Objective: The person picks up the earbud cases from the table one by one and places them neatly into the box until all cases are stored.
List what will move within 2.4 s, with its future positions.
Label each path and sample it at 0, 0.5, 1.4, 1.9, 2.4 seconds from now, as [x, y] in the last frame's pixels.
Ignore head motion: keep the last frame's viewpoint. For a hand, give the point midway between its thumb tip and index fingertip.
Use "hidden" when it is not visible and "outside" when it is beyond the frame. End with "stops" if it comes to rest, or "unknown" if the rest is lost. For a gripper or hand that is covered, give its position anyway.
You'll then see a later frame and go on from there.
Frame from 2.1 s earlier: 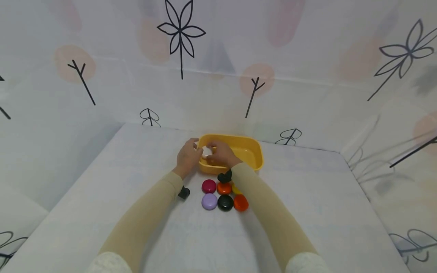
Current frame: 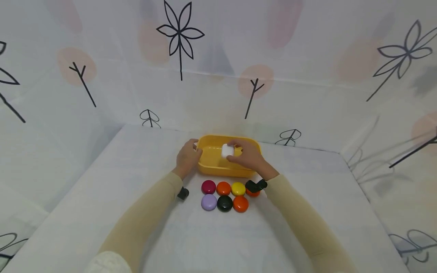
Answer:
white square earbud case: [227, 151] [245, 162] [256, 199] [257, 203] [254, 203]
right hand: [233, 152] [251, 165] [263, 202] [263, 206] [262, 208]

